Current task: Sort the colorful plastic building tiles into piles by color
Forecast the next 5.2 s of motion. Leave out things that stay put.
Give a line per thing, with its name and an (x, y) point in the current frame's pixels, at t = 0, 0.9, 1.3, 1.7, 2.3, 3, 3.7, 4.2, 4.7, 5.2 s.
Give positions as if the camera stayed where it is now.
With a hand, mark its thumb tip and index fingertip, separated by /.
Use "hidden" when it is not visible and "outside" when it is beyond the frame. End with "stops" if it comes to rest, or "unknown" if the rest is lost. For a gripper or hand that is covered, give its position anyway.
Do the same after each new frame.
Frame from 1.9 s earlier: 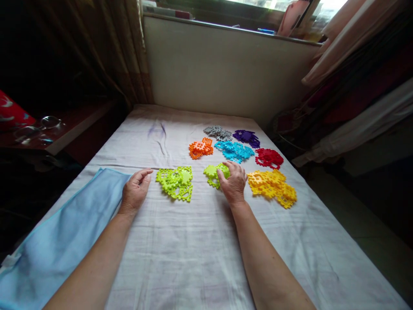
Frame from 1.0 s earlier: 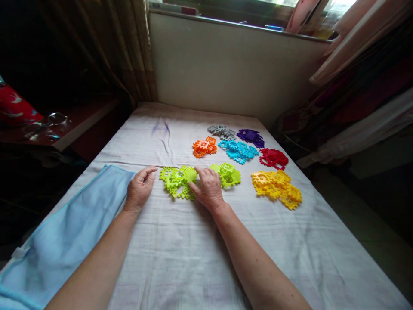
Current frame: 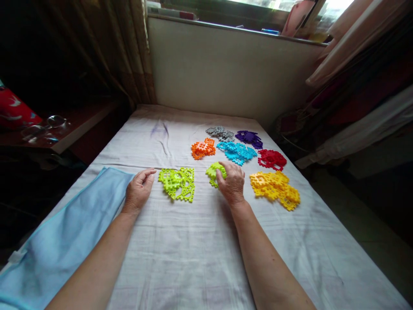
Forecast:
lime green tile: (180, 176) (190, 172) (238, 168) (234, 174) (233, 174) hidden hidden hidden hidden hidden
lime green square tile: (188, 174) (188, 174) (188, 174) (188, 174) (190, 174) (206, 182) (213, 183) stops
lime green triangle tile: (187, 195) (187, 195) (187, 195) (187, 195) (187, 195) (187, 195) (187, 195) (184, 196) (200, 193) (232, 194)
right hand: (218, 170)/(217, 164) (194, 178)/(192, 177) (240, 172)/(237, 170) (237, 172)/(235, 169) (195, 180)/(193, 175) (210, 189)/(207, 183) (198, 200)/(198, 195) (190, 203)/(188, 199) (203, 198)/(203, 198) (226, 189)/(227, 190)

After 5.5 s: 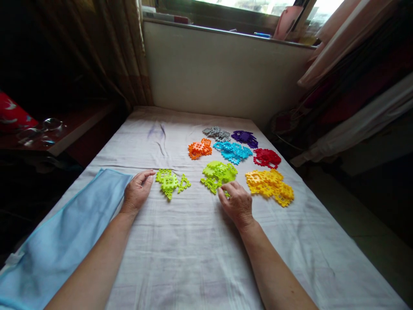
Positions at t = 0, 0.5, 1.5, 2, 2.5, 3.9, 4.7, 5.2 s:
lime green triangle tile: (184, 183) (182, 184) (231, 183) (227, 179) hidden hidden hidden hidden
lime green square tile: (169, 182) (169, 182) (169, 182) (170, 182) (180, 193) (216, 179) (218, 178) hidden
lime green triangle tile: (168, 194) (168, 194) (168, 194) (168, 194) (168, 194) (168, 194) (179, 204) (230, 184)
left hand: (151, 177)/(155, 174) (152, 177)/(155, 174) (151, 177)/(154, 174) (160, 182)/(162, 174) (180, 202)/(183, 186) (158, 181)/(160, 174) stops
right hand: (220, 188)/(219, 191) (188, 194)/(185, 186) (230, 185)/(230, 186) (216, 187)/(213, 187) (197, 197)/(194, 193) (208, 186)/(208, 178) (179, 209)/(180, 206) (226, 179)/(227, 180)

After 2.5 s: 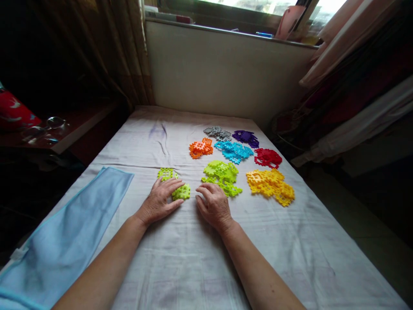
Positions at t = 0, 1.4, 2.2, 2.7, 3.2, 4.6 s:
lime green square tile: (181, 191) (217, 178) (219, 177) hidden hidden hidden
lime green triangle tile: (171, 192) (171, 192) (180, 202) (231, 183) (226, 182) hidden
lime green triangle tile: hidden (174, 184) (174, 184) (174, 184) (174, 184) (224, 174)
left hand: (181, 200)/(184, 184) (160, 180)/(161, 173) (160, 180)/(163, 174) (160, 180)/(163, 175) (160, 180)/(163, 175) (163, 183)/(165, 177)
right hand: (198, 196)/(195, 191) (209, 185)/(209, 177) (180, 207)/(181, 204) (227, 178)/(227, 179) (219, 180)/(217, 178) (221, 171)/(220, 173)

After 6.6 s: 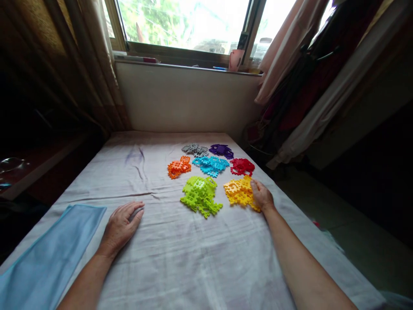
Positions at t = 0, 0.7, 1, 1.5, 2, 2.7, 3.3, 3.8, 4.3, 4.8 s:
pile of yellow tiles: (220, 197) (178, 201) (179, 206) (179, 206) (179, 206) (179, 206) (179, 206) (179, 206) (173, 210) (168, 190)
pile of lime green tiles: (201, 195) (151, 202) (151, 203) (151, 203) (151, 203) (151, 203) (151, 203) (157, 202) (139, 197) (135, 184)
pile of red tiles: (242, 166) (242, 166) (241, 168) (214, 177) (210, 186) (210, 186) (210, 186) (199, 186) (163, 180) (159, 187)
pile of turquoise tiles: (211, 165) (211, 165) (211, 165) (196, 171) (189, 185) (189, 185) (189, 185) (189, 185) (150, 179) hidden
pile of purple tiles: (221, 151) (221, 151) (221, 151) (221, 151) (218, 150) (188, 164) stops
pile of gray tiles: (195, 150) (195, 150) (195, 150) (195, 150) (195, 150) (182, 150) (142, 153) stops
left hand: (143, 212)/(144, 206) (133, 208)/(132, 197) (132, 207)/(132, 197) (132, 188)/(131, 185) (122, 188)/(125, 188) (118, 190)/(125, 189) (128, 188)/(131, 185) (161, 213)/(146, 195) (144, 204)/(129, 188) (155, 199)/(147, 181)

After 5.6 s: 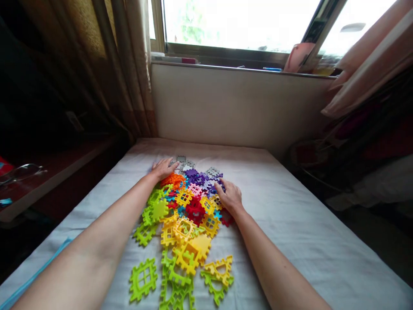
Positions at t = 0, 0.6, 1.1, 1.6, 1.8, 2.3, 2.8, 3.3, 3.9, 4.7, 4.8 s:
pile of yellow tiles: (190, 237) (190, 237) (190, 237) (190, 237) (190, 237) (186, 285) (183, 224) (180, 242) (181, 238) (181, 213) (181, 222)
pile of red tiles: (196, 209) (196, 209) (196, 209) (185, 268) outside outside hidden hidden hidden hidden hidden
pile of purple tiles: (203, 183) (195, 205) (197, 204) (191, 209) (186, 212) hidden hidden hidden hidden hidden hidden
pile of gray tiles: (184, 165) (178, 181) (183, 181) stops
pile of orange tiles: (173, 181) (166, 198) (152, 196) stops
left hand: (178, 162)/(173, 159) (185, 184)/(183, 185) (153, 219)/(145, 202) (164, 206)/(166, 194) (137, 220)/(145, 203) outside/(162, 270) (181, 238)/(167, 200) outside/(184, 306) (155, 269)/(151, 237) (173, 235)/(176, 210) (164, 239)/(170, 211)
right hand: (216, 184)/(217, 179) (205, 184)/(199, 183) (198, 185)/(198, 185) (192, 183)/(174, 192) (207, 192)/(194, 196) outside/(206, 262) (183, 216)/(197, 185) outside outside/(205, 273) (181, 215)/(185, 190) (186, 217)/(188, 191)

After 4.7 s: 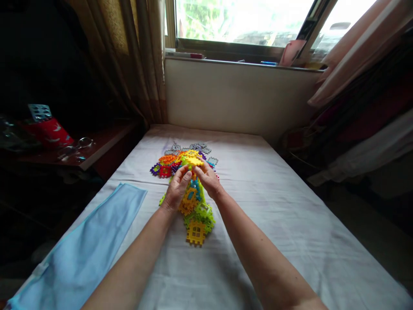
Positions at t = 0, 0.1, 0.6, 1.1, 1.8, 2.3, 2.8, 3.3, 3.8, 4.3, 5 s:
light blue cloth: (84, 245) (84, 245) (84, 245) (85, 234) (80, 223) (72, 224) (72, 224) (72, 224) (72, 224) (82, 238) (98, 257)
smartphone: hidden hidden hidden hidden (115, 217) (112, 225) (117, 220) (113, 219) (132, 215) (118, 235) hidden
left hand: (189, 171)/(189, 165) (185, 171)/(185, 165) (181, 210)/(177, 191) (118, 223)/(119, 218) (114, 227)/(114, 215) (119, 233)/(107, 222) (116, 212)/(127, 203) (105, 205)/(127, 203) (139, 223)/(128, 213) unknown
right hand: (193, 165)/(194, 154) (196, 164)/(196, 154) (199, 223)/(201, 196) (203, 212)/(203, 195) stops

